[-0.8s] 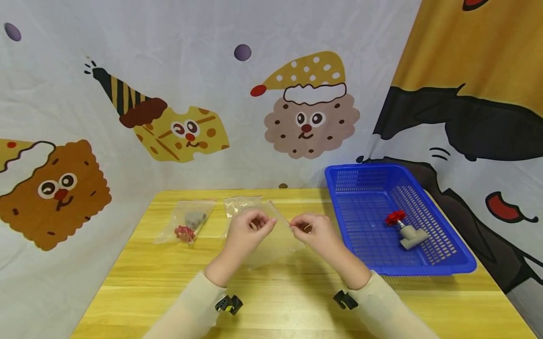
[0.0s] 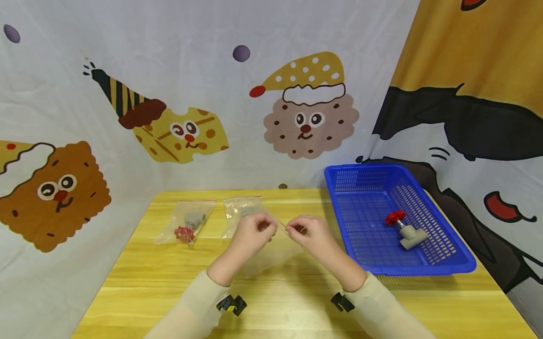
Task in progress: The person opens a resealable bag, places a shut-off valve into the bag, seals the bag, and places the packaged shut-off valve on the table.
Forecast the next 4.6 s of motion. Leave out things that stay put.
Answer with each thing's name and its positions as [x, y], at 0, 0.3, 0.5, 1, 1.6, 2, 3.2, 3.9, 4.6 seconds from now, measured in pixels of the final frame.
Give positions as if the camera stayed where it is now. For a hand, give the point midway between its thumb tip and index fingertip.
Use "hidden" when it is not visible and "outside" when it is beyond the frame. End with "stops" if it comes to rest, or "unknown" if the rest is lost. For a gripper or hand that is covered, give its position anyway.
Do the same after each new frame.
left hand: [278, 227] [279, 229] [281, 229] [271, 232] [274, 224] [267, 226] [274, 215] stops

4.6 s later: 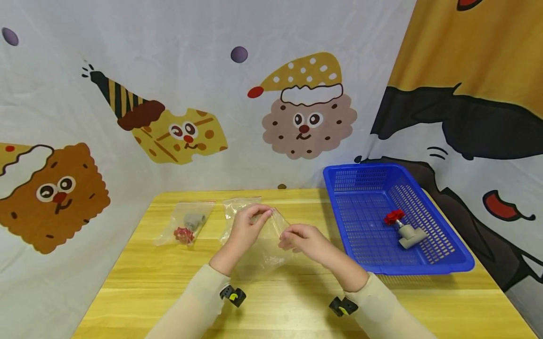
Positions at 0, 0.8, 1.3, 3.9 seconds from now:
right hand: [283, 238] [284, 233] [329, 214] unknown

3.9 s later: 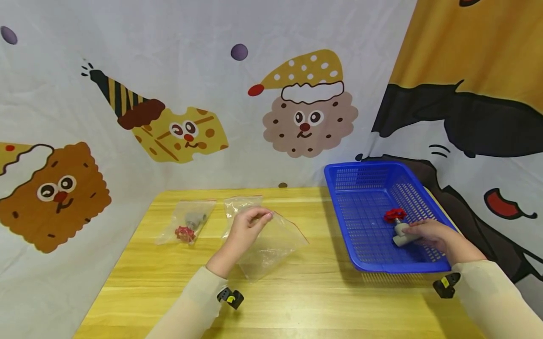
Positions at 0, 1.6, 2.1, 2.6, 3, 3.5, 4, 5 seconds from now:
gray shut-off valve with red handwheel: hidden [399, 213] [384, 211] [367, 209] [352, 208] [330, 213] [313, 220] [303, 230]

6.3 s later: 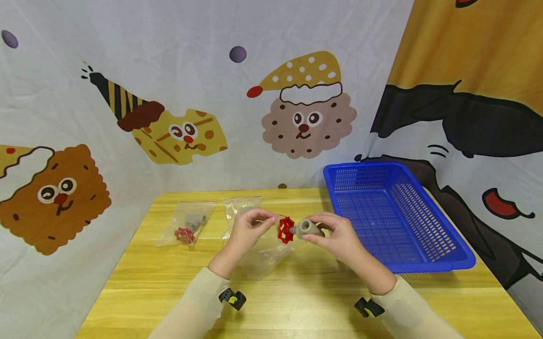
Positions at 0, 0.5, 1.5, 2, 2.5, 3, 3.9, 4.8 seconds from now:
clear resealable plastic bag: [266, 246] [264, 246] [264, 249] [265, 248] [268, 246] [268, 245] [267, 246] [272, 236]
gray shut-off valve with red handwheel: [300, 229] [298, 229] [292, 234] [289, 236] [287, 238] [281, 239] [274, 249] [273, 244]
right hand: [306, 231] [304, 229] [300, 227] [298, 228] [296, 229] [289, 233] [283, 243] [283, 240]

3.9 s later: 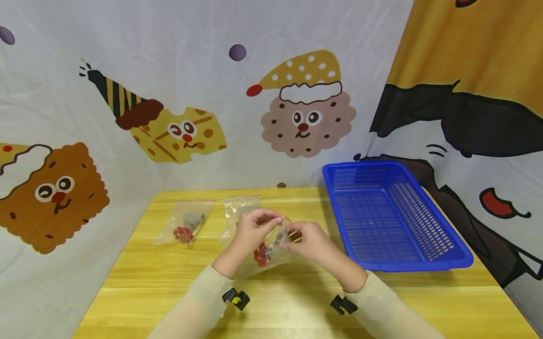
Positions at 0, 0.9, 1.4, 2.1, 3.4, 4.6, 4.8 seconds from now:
clear resealable plastic bag: [266, 245] [271, 235] [273, 231] [271, 231] [274, 237] [279, 240] [279, 240]
left hand: [283, 220] [277, 214] [272, 211] [264, 208] [274, 216] [278, 218] [279, 219]
right hand: [282, 242] [282, 239] [293, 230] [302, 233] [287, 222] [280, 221] [280, 221]

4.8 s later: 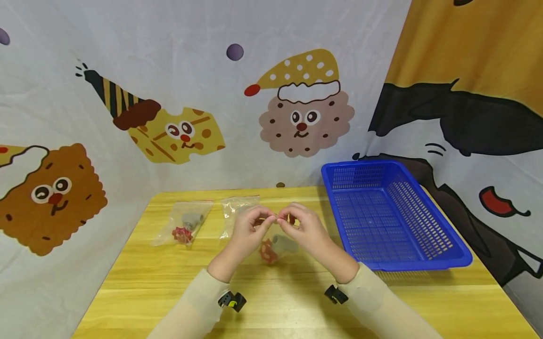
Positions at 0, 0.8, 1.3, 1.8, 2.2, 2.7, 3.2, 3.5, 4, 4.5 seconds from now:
left hand: [277, 219] [272, 216] [267, 213] [267, 212] [266, 211] [265, 209] [264, 208] [264, 207] [265, 207] [268, 207]
right hand: [278, 221] [279, 223] [285, 225] [291, 228] [296, 229] [305, 232] [310, 233] [313, 235] [318, 237] [320, 235]

